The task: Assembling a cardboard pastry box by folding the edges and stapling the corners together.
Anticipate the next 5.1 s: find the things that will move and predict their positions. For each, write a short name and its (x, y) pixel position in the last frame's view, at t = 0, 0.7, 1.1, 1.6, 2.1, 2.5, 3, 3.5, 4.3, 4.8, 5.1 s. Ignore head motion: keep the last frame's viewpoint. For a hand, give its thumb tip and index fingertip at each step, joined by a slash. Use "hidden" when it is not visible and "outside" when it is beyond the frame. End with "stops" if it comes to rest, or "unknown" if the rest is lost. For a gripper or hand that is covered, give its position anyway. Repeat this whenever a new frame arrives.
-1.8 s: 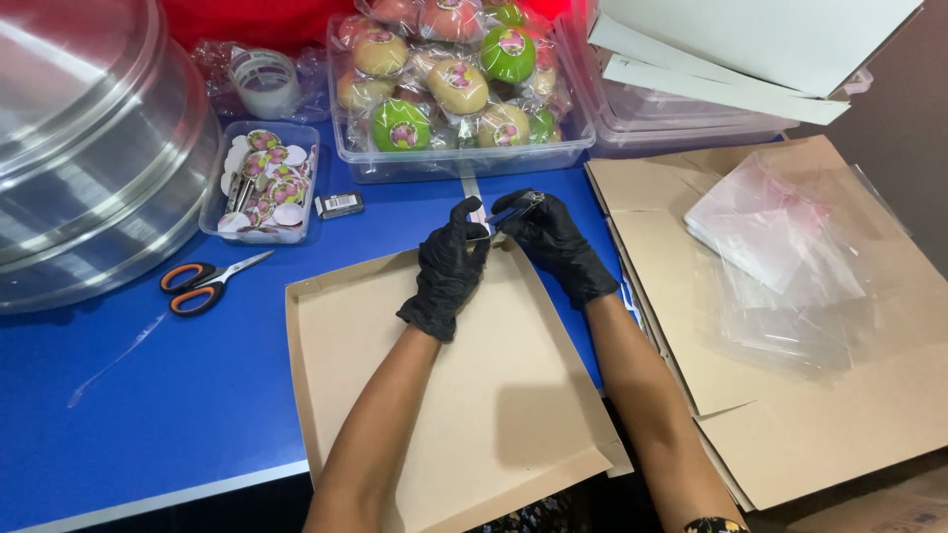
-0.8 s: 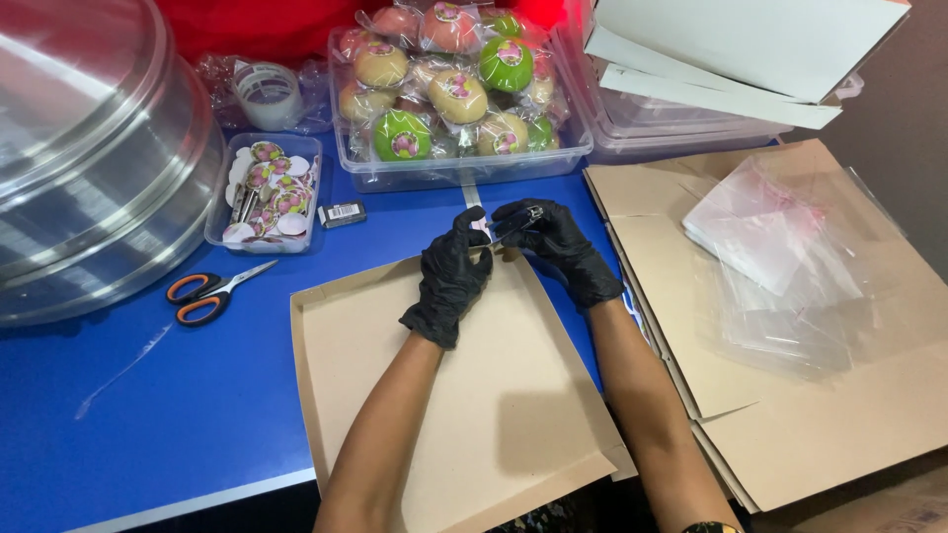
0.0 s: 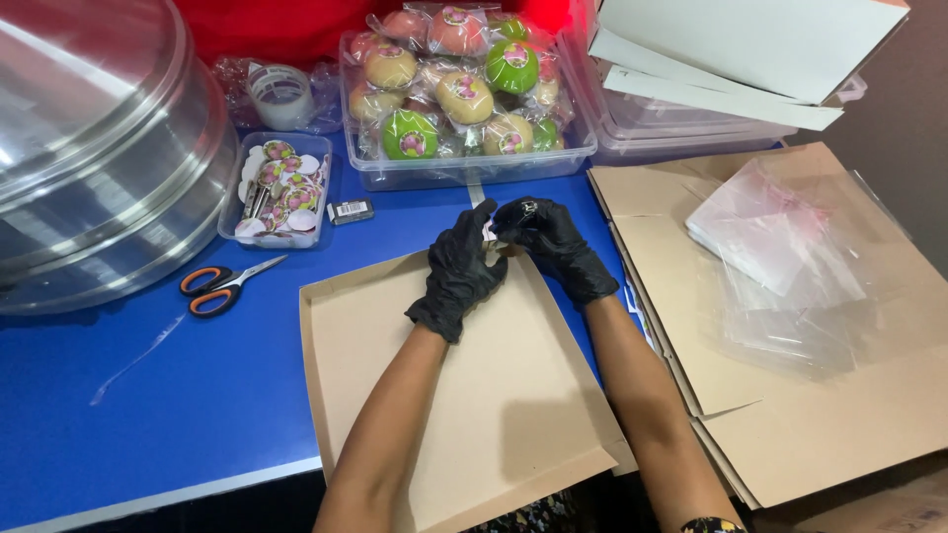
shallow brown cardboard box: (461, 392) (456, 386) (455, 386) (455, 386) (461, 385) (460, 386) (456, 359) (472, 393) (460, 383) (476, 398) (484, 393)
small red metal stapler: (512, 222) (508, 219) (509, 224) (509, 224) (548, 205) (563, 198) (659, 171) (534, 253) (493, 223) (473, 225) (440, 233)
left hand: (503, 254)/(494, 200) (509, 246)/(490, 199) (512, 241)/(491, 200) (503, 245)/(491, 223) (492, 238)/(489, 201) (495, 239)/(500, 205) (407, 224)/(414, 204) (336, 334)/(317, 315) (440, 215)/(430, 204) (419, 243)/(417, 221) (425, 232)/(422, 210)
right hand: (495, 235)/(499, 228) (497, 229)/(497, 221) (498, 229)/(496, 216) (493, 231)/(494, 218) (534, 204)/(538, 191) (557, 194)/(562, 180) (647, 157)/(637, 157) (523, 273)/(529, 261) (480, 251)/(488, 241) (460, 250)/(465, 236) (439, 251)/(441, 230)

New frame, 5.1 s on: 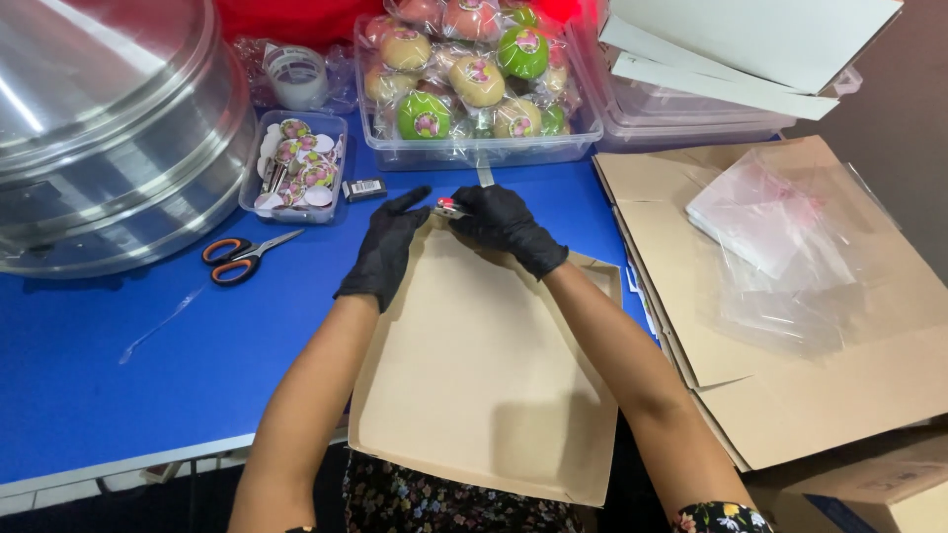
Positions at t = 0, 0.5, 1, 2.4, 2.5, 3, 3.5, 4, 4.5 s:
shallow brown cardboard box: (489, 363) (501, 337) (510, 329) (537, 300) (538, 300) (541, 299) (548, 312) (552, 323) (549, 324)
small red metal stapler: (450, 209) (437, 236) (440, 271) (437, 209) (435, 210) (435, 210) (448, 208) (511, 183) (481, 248)
left hand: (436, 207)/(433, 187) (421, 198)/(417, 199) (421, 201)/(418, 206) (376, 252)/(380, 221) (401, 272)/(396, 240) (475, 290)/(458, 247) (419, 210)/(412, 204) (440, 210)/(434, 211) (438, 210)/(432, 211)
right hand: (449, 226)/(451, 206) (431, 251)/(438, 237) (419, 283)/(421, 276) (423, 222)/(434, 205) (422, 224)/(434, 205) (418, 223)/(433, 208) (432, 224)/(444, 207) (474, 195)/(478, 190) (464, 259)/(472, 247)

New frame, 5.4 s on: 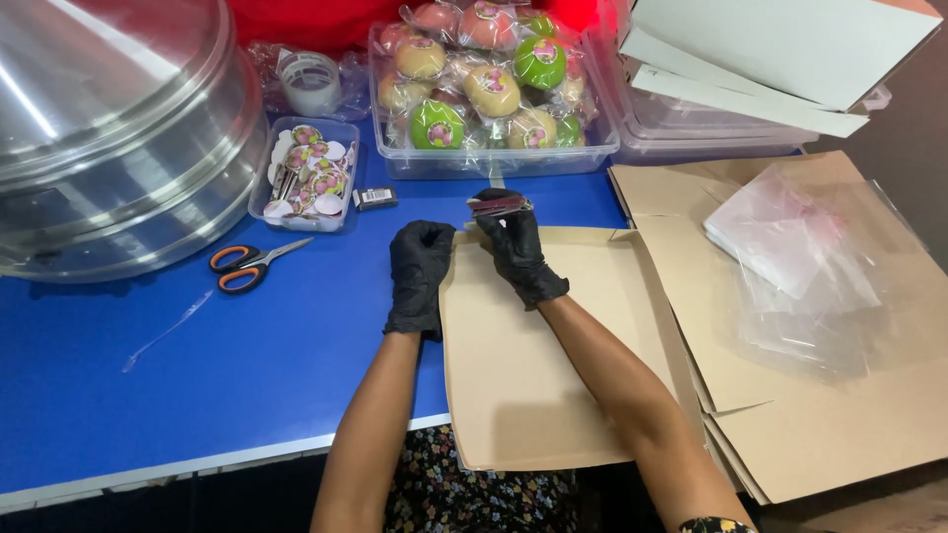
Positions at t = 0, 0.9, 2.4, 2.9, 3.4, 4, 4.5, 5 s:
shallow brown cardboard box: (563, 345) (561, 346) (561, 346) (562, 345) (562, 345) (559, 346) (521, 322) (537, 284)
small red metal stapler: (499, 207) (474, 216) (470, 220) (471, 221) (471, 222) (524, 188) (503, 327) (450, 396)
left hand: (451, 226)/(443, 226) (451, 223)/(444, 225) (465, 234)/(457, 190) (467, 233)/(456, 194) (463, 235)/(454, 209) (456, 239)/(456, 211) (418, 226)/(416, 206) (454, 266)/(426, 227)
right hand: (472, 216)/(480, 193) (457, 221)/(462, 223) (456, 227)/(457, 214) (455, 232)/(456, 217) (454, 232)/(456, 215) (524, 173)/(512, 174) (502, 352)/(491, 334) (432, 389)/(449, 384)

